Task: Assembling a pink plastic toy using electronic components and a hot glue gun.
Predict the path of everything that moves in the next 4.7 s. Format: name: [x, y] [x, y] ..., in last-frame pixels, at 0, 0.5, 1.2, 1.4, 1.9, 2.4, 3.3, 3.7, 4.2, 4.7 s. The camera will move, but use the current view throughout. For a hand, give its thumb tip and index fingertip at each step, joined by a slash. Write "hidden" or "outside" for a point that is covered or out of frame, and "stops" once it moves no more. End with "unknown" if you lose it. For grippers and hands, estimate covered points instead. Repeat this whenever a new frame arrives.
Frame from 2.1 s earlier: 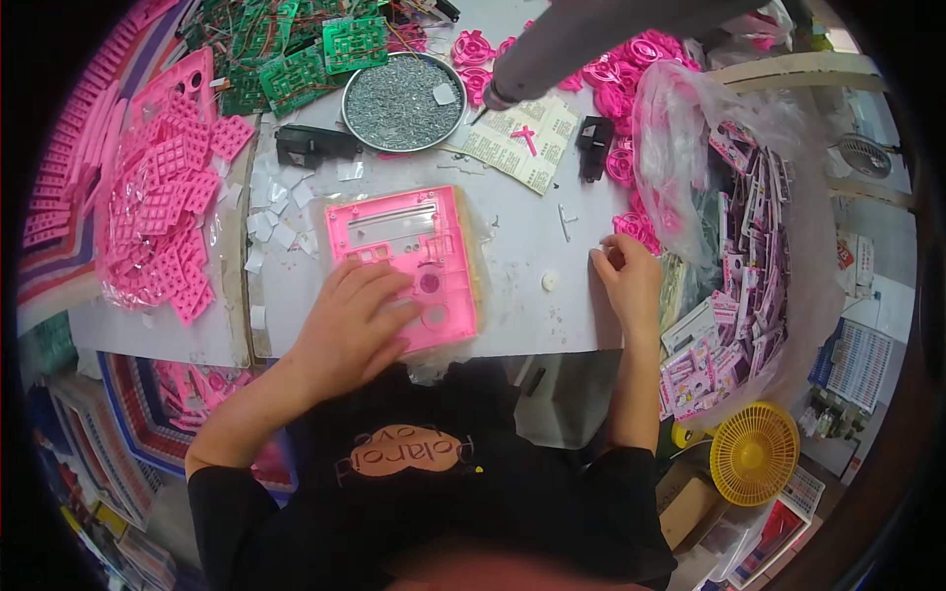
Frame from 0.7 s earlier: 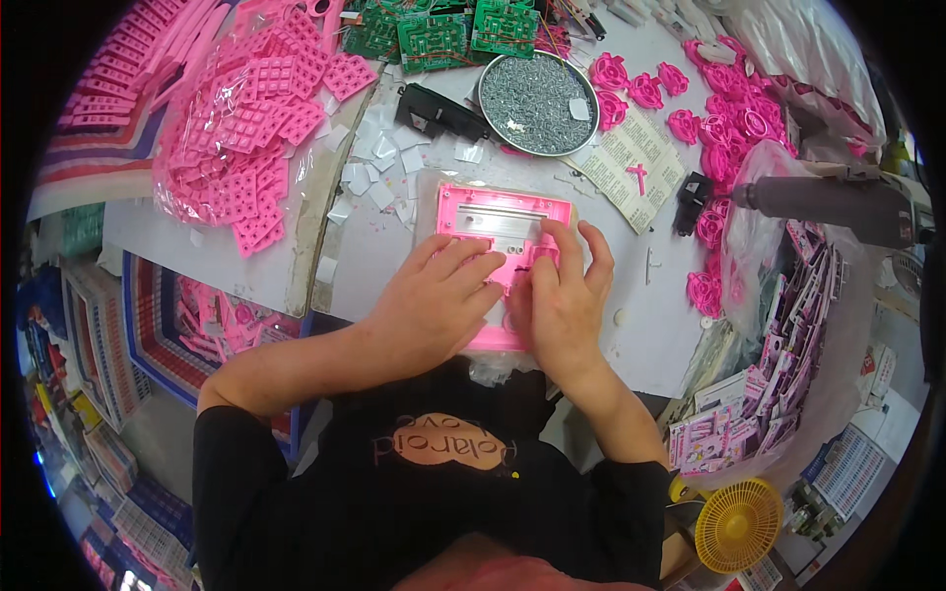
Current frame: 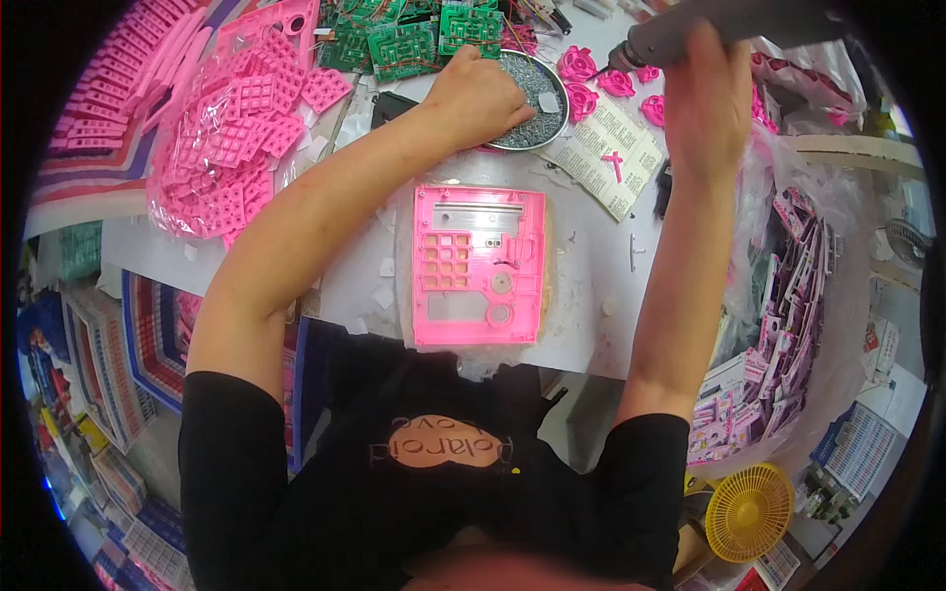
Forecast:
gray electric screwdriver: [717, 27] [699, 344] [668, 321] [648, 319] [610, 314] [685, 323] [657, 192] [654, 301] [612, 320] [736, 276]
left hand: [519, 115]/[500, 106] [491, 309]/[497, 302] [485, 321]/[493, 295] [476, 308]/[486, 294] [472, 299]/[478, 294] [428, 292]/[442, 282] [680, 277]/[678, 121] [493, 301]/[496, 261] [474, 315]/[480, 299] [496, 281]/[499, 271]
right hand: [682, 41]/[694, 10] [578, 368]/[612, 278] [556, 312]/[582, 261] [532, 308]/[559, 263] [501, 303]/[518, 270] [571, 316]/[590, 247] [526, 192]/[549, 165] [529, 280]/[552, 246] [500, 295]/[526, 279] [627, 268]/[652, 200]

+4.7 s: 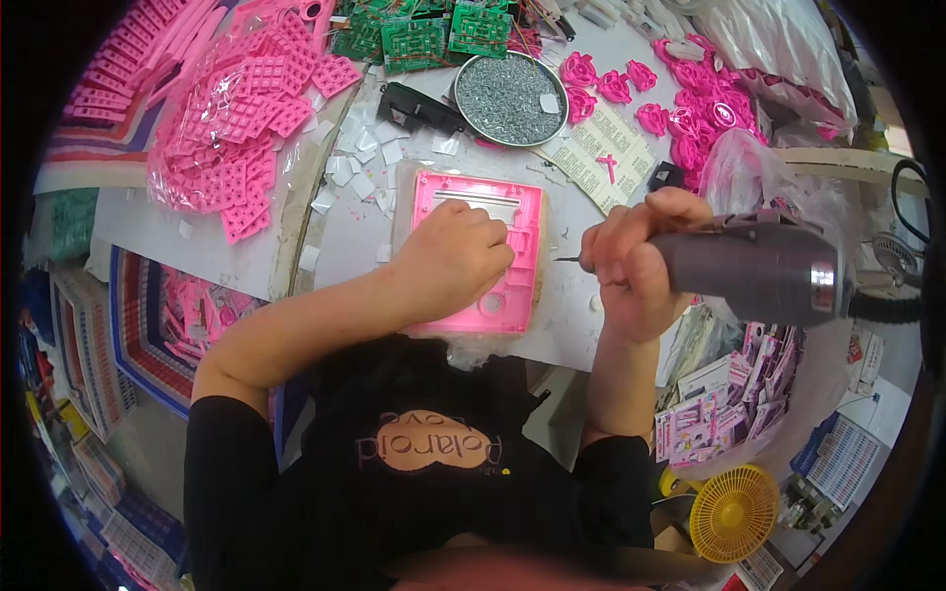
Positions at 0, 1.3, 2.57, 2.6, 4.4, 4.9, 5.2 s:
pink plastic toy casing: [473, 254] [465, 248] [460, 239] stops
gray electric screwdriver: [732, 269] [760, 109] stops
pink plastic wheel knob: hidden hidden [528, 314] [528, 314] [507, 340] [509, 340] [516, 344]
left hand: [494, 272]/[497, 263] [468, 269]/[474, 248] [446, 315]/[476, 270] [448, 319]/[480, 274] [495, 350]/[489, 341] [497, 347]/[487, 344] [501, 341]/[491, 347]
right hand: [630, 255]/[656, 195] [529, 256]/[519, 215] [553, 335]/[535, 268] [552, 336]/[534, 269] [514, 354]/[523, 310] [514, 341]/[526, 309] [523, 346]/[525, 306]

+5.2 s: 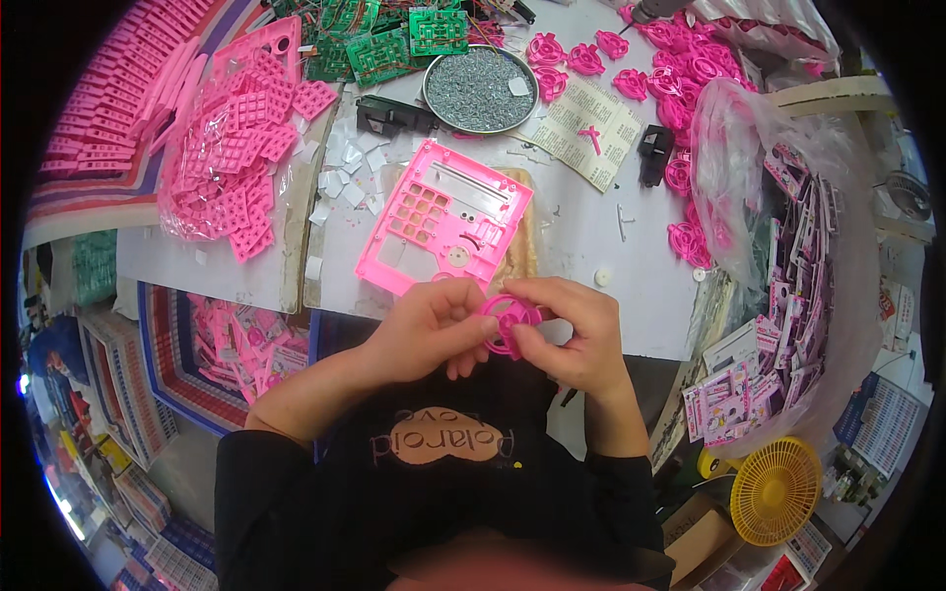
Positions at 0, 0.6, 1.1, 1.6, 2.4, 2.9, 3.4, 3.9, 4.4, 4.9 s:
pink plastic wheel knob: [510, 324] [517, 332] [511, 322] [511, 305] [491, 301] [482, 308] [482, 318] [437, 324] [447, 329] [453, 329]
left hand: [494, 321]/[487, 329] [501, 319]/[496, 333] [509, 321]/[508, 325] [496, 282]/[517, 278] [468, 290]/[478, 286] [471, 337]/[473, 297] [406, 265]/[501, 255] [399, 291]/[460, 276] [420, 308]/[470, 292] [478, 366]/[482, 308]
right hand: [518, 324]/[513, 284] [530, 332]/[525, 294] [529, 333]/[533, 307] unknown

